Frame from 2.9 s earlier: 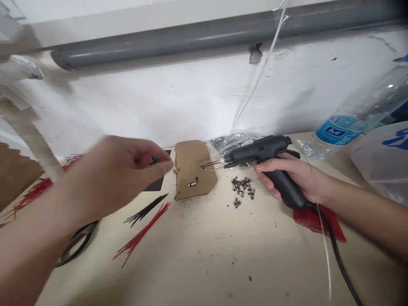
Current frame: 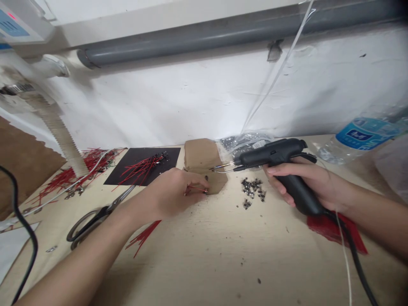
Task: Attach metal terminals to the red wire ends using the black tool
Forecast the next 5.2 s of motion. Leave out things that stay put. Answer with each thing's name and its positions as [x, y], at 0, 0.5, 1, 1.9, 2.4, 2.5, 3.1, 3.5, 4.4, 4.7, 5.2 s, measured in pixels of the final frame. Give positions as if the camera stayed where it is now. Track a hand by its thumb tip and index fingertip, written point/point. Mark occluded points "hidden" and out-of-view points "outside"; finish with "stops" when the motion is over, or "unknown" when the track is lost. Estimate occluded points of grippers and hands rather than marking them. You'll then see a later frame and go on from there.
black soldering gun: [280, 161] [280, 160] [281, 163] [281, 168] [278, 168] stops
left hand: [202, 195]/[211, 190] [201, 193]/[205, 186] [188, 161]/[194, 169] [186, 178]/[184, 176] [195, 190]/[193, 186] [199, 193]/[197, 189] [198, 193]/[197, 190] [198, 194]/[199, 190] [201, 195]/[202, 192] stops
right hand: [265, 168]/[271, 177] [266, 168]/[273, 177] [266, 171]/[274, 182] [269, 177]/[270, 187] [267, 179]/[269, 188] [266, 179]/[270, 188] [266, 179]/[273, 190] [266, 180]/[271, 188] [265, 181]/[277, 193] [266, 181]/[279, 193] [265, 181]/[273, 191]

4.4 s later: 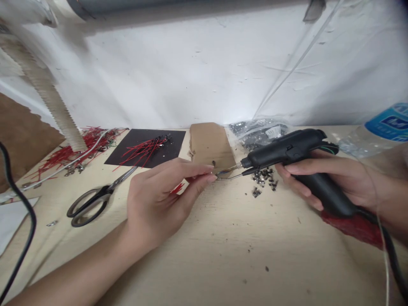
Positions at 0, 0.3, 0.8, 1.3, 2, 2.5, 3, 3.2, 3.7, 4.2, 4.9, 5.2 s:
short red wire: [193, 177] [194, 177] [195, 180] [195, 179] [194, 180] [195, 180] [195, 180] [195, 180] [185, 186] stops
right hand: [282, 167]/[295, 182] [284, 168]/[296, 181] [283, 167]/[289, 180] [282, 167]/[294, 182] [282, 166]/[296, 181] [283, 166]/[285, 175] [282, 167]/[287, 176] [284, 166]/[291, 178] [284, 163]/[296, 177] [285, 161]/[289, 172] [285, 164]/[297, 179] [285, 167]/[289, 177]

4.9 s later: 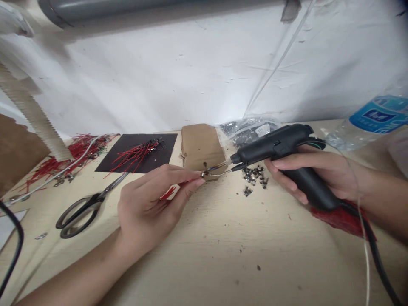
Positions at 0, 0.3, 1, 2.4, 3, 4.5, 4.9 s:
black soldering gun: [285, 150] [285, 151] [284, 152] [284, 152] [285, 149] [285, 146] [288, 143]
short red wire: [171, 189] [171, 189] [173, 188] [173, 188] [173, 189] [173, 188] [187, 192]
right hand: [271, 163]/[284, 177] [270, 165]/[277, 176] [271, 166]/[276, 175] [268, 165]/[276, 178] [270, 162]/[286, 176] [270, 159]/[286, 175] [272, 154]/[284, 169]

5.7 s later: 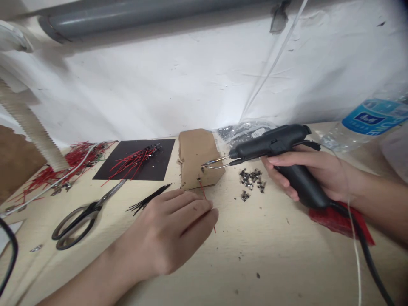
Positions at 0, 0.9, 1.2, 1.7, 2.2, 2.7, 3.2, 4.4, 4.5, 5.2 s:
short red wire: [208, 205] [209, 204] [209, 205] [207, 205] [208, 207] [209, 208] [214, 214] stops
left hand: [212, 214]/[220, 216] [208, 220]/[221, 219] [210, 220]/[220, 220] [212, 227]/[224, 227] [217, 231]/[221, 243] [217, 228]/[223, 238] [205, 210]/[207, 219] [205, 199]/[205, 208] [205, 199]/[204, 207] [204, 199]/[206, 204]

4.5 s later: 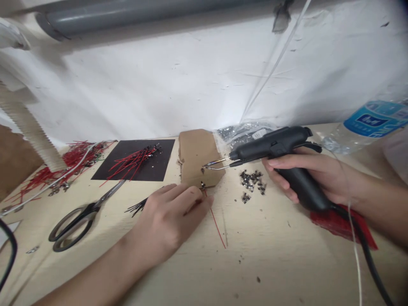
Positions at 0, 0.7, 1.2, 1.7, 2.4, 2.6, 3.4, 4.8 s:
left hand: [205, 201]/[204, 209] [204, 201]/[206, 206] [204, 201]/[207, 204] [204, 202]/[209, 203] [203, 203]/[212, 202] [201, 204]/[209, 204] [198, 198]/[209, 195] [163, 187]/[162, 192]

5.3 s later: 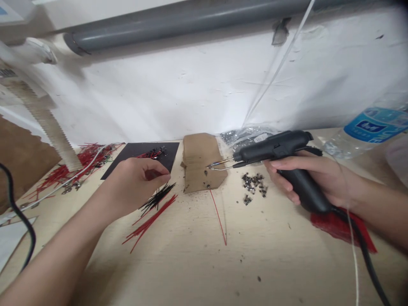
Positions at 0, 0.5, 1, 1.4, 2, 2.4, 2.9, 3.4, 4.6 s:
black soldering gun: [284, 152] [284, 152] [284, 152] [284, 153] [285, 153] [285, 153] [284, 153] [286, 153] [285, 161]
short black wire: [157, 192] [157, 185] [157, 186] [165, 185] [211, 192] [211, 193] [212, 196] stops
left hand: [170, 177]/[169, 180] [168, 158]/[165, 160] [173, 162]/[170, 163] [174, 163]/[172, 164] [217, 222]/[232, 212] [218, 225]/[230, 216] [222, 227]/[234, 218] stops
right hand: [269, 162]/[284, 178] [270, 163]/[283, 178] [269, 163]/[285, 179] [268, 162]/[283, 178] [269, 164]/[283, 179] [267, 164]/[287, 182] [269, 165]/[272, 174] [275, 165]/[272, 172] [275, 170]/[283, 179]

